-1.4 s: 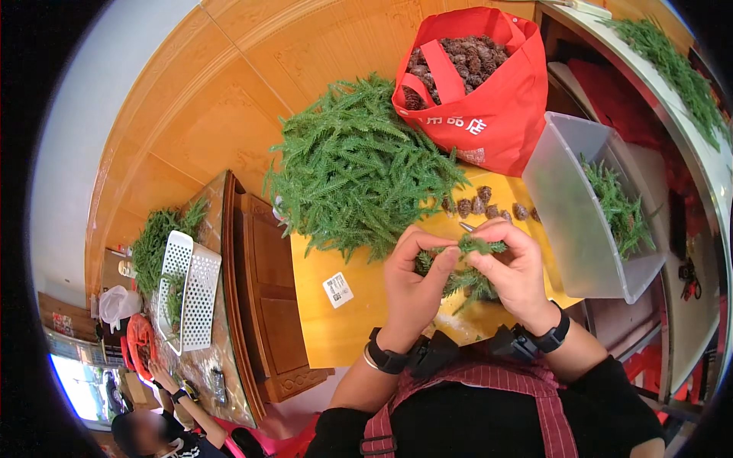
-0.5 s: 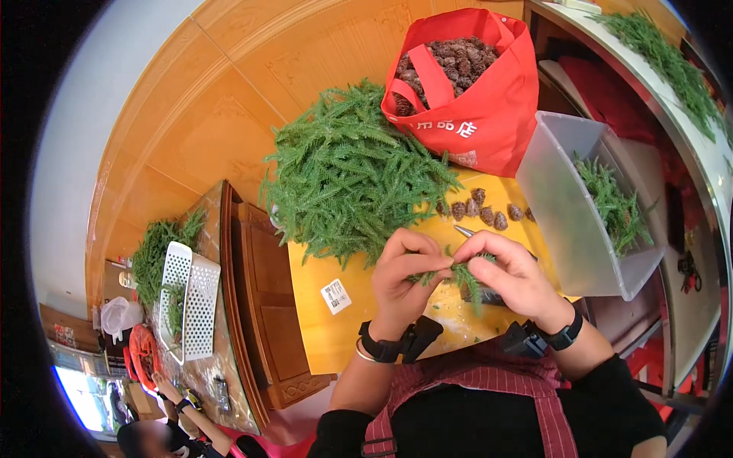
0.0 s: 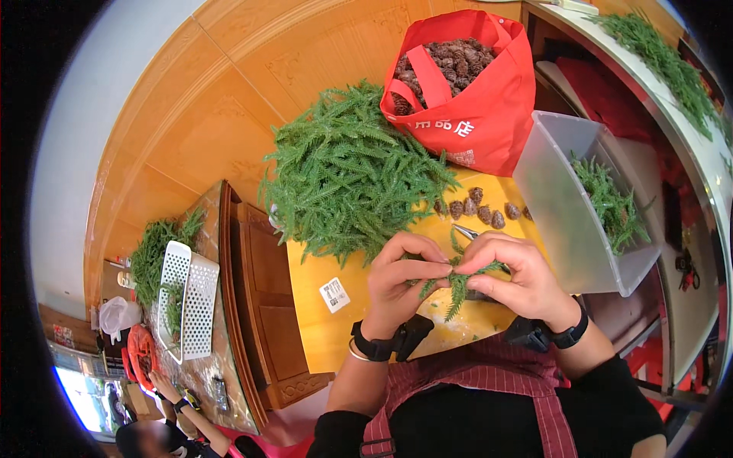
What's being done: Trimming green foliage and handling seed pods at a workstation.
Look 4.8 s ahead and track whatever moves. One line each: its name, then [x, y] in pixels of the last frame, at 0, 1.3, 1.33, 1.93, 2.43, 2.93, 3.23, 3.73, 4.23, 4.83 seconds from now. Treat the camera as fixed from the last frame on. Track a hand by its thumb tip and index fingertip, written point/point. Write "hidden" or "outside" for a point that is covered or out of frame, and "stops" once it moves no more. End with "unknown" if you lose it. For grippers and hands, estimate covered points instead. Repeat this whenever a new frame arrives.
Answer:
small green foliage wreath: [458, 282] [464, 304] [466, 308] [482, 376] [480, 374] [469, 332] [455, 299] [458, 283] [444, 268] [452, 275]
left hand: [455, 284]/[446, 271] [449, 286]/[453, 275] [450, 288]/[455, 278] [472, 357]/[474, 354] [465, 354]/[470, 349] [448, 318]/[444, 310] [441, 288]/[436, 281] [444, 278]/[440, 264] [440, 272]/[431, 259] [439, 272]/[426, 236]
right hand: [469, 284]/[467, 274] [487, 271]/[476, 268] [489, 274]/[477, 270] [509, 336]/[493, 342] [506, 339]/[492, 337] [490, 291]/[482, 287] [475, 261]/[465, 258] [460, 244]/[450, 243] [456, 263]/[455, 247] [467, 257]/[464, 255]

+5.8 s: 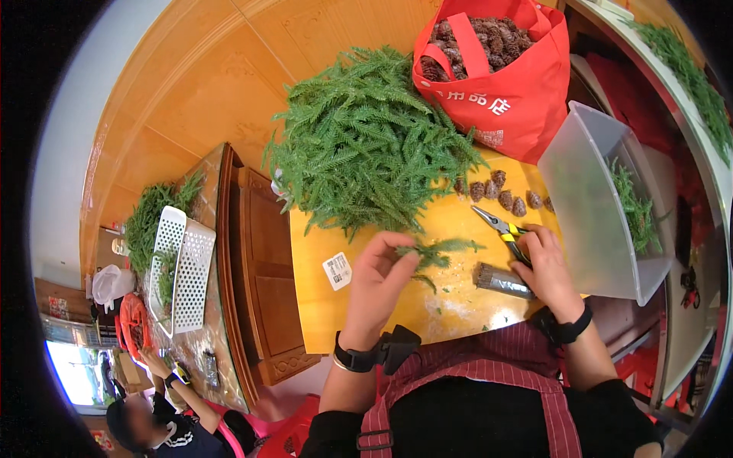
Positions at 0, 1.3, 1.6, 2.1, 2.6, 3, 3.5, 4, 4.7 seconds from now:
small green foliage wreath: [428, 254] [435, 246] [437, 246] [439, 246] [444, 250] [450, 249] [451, 251] [453, 258] [435, 251]
yellow and black needle-nose pliers: [503, 228] [486, 252] [478, 258] [484, 255] [478, 256] [484, 254] [475, 254] [472, 260] [498, 240]
left hand: [408, 254]/[406, 241] [439, 260]/[431, 249] [440, 260]/[433, 249] [441, 261]/[434, 252] [445, 262]/[439, 253] [450, 260]/[440, 249] [451, 264]/[448, 253] [449, 265]/[446, 254] [421, 247]/[417, 232]
right hand: [520, 262]/[527, 245] [488, 292]/[487, 289] [486, 295]/[482, 281] [489, 288]/[480, 291] [486, 290]/[483, 282] [485, 290]/[489, 290] [482, 294]/[482, 286] [478, 292]/[491, 283] [514, 267]/[524, 259]

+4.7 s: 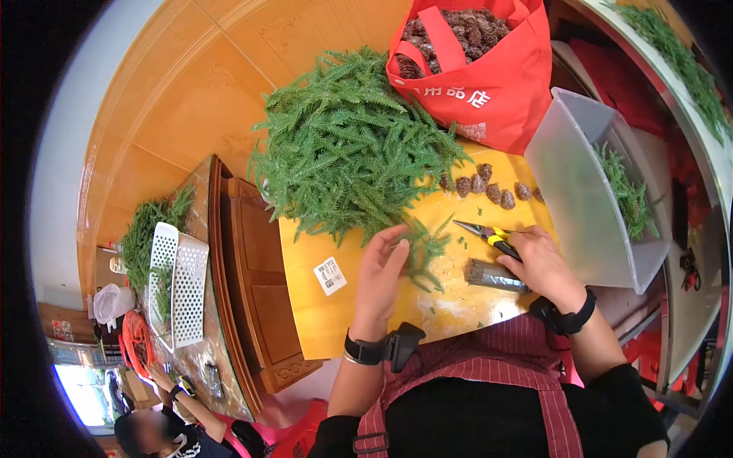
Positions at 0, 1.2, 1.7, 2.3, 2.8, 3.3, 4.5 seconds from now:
small green foliage wreath: [421, 250] [405, 232] stops
small brown pine cone: [463, 185] [463, 185] [463, 185] [463, 185] [463, 185] hidden [477, 271]
left hand: [408, 246]/[403, 232] [456, 269]/[453, 268] [460, 273]/[457, 266] [412, 278]/[404, 276] [472, 217]/[470, 213] [457, 193]/[460, 179] [490, 294]/[470, 256]
right hand: [505, 260]/[516, 251] [501, 286]/[500, 262] [500, 285]/[501, 263] [499, 281]/[498, 258] [514, 273]/[509, 270] [523, 276]/[522, 275] [501, 275]/[503, 270]

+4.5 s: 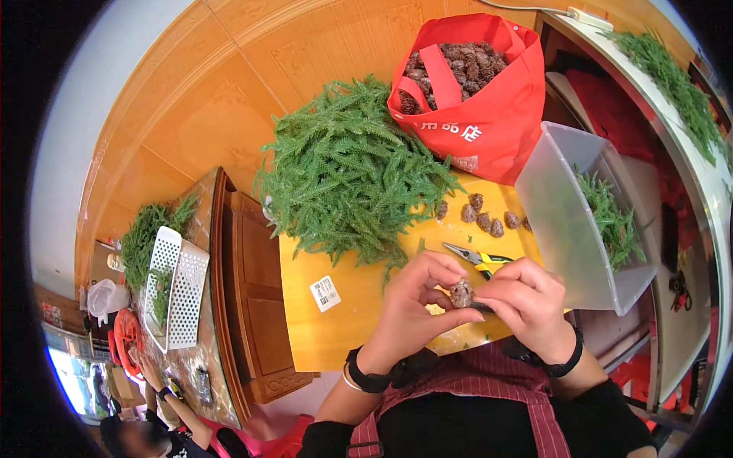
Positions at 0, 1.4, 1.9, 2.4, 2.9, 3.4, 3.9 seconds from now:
thin piece of wire: hidden hidden hidden [449, 268] [446, 269] [460, 274] [463, 274]
left hand: [474, 316]/[456, 280] [448, 273]/[454, 264] [445, 269]/[450, 265] [452, 277]/[456, 281] [458, 284]/[463, 278] [459, 283]/[468, 274] [460, 283]/[470, 277]
right hand: [485, 299]/[486, 294] [480, 290]/[490, 286] [475, 288]/[484, 279] [485, 294]/[484, 282] [482, 291]/[486, 277] [473, 298]/[480, 290] [475, 297]/[486, 293]

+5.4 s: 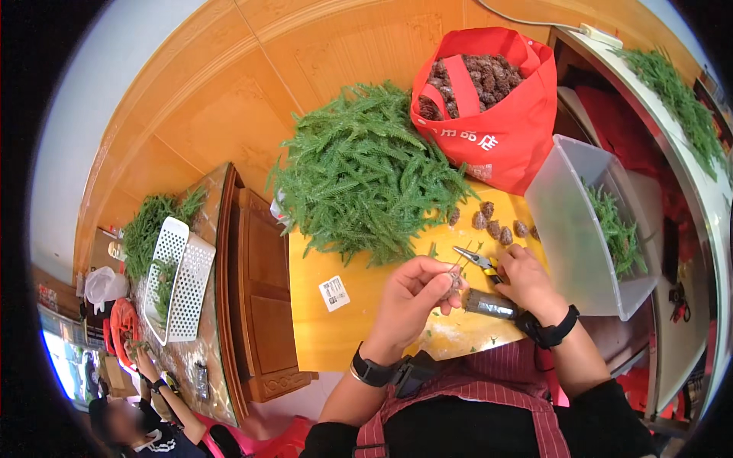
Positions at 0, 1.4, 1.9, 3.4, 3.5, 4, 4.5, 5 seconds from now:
yellow and black needle-nose pliers: [484, 263] [491, 293] [495, 293] [499, 284] [497, 285] [522, 235] [515, 219] [523, 220]
small brown pine cone: [451, 283] [439, 294] [441, 295] [434, 275] [438, 275] [450, 283] [466, 291] [469, 298]
thin piece of wire: [465, 262] [461, 276] [457, 282] [446, 253] [447, 253] [463, 259] [480, 276] [485, 284]
left hand: [443, 275]/[448, 267] [430, 281]/[433, 278] [435, 287]/[437, 281] [432, 284]/[424, 270] [433, 284]/[425, 273] [444, 289]/[437, 279] [460, 296]/[456, 284] [464, 302]/[463, 291]
right hand: [502, 283]/[505, 270] [499, 324]/[513, 307] [502, 321]/[510, 304] [504, 316]/[519, 313] [501, 317]/[519, 314] [503, 286]/[511, 265] [488, 273]/[493, 232] [493, 273]/[499, 231]

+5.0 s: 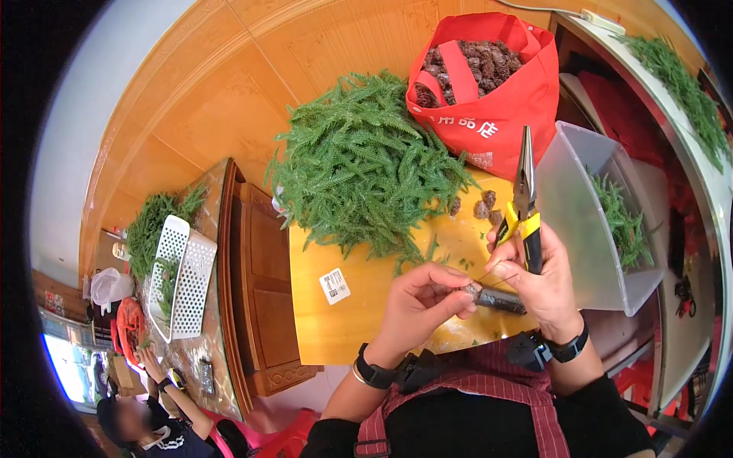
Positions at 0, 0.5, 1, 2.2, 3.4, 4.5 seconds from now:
yellow and black needle-nose pliers: [526, 211] [530, 257] [508, 240] [540, 236] [506, 279] [508, 272]
small brown pine cone: [470, 293] [450, 281] [463, 274] [458, 279] [448, 278] [452, 260]
thin piece of wire: [486, 278] [469, 262] [474, 259] [464, 268] [453, 265] [464, 248]
left hand: [464, 297]/[462, 285] [440, 279]/[439, 271] [457, 283]/[454, 272] [452, 282]/[449, 273] [446, 289]/[437, 274] [445, 266]/[447, 252]
right hand: [493, 267]/[500, 222] [517, 288]/[524, 273] [483, 268]/[502, 266] [522, 282]/[529, 256] [518, 310]/[530, 297] [508, 307]/[532, 290]

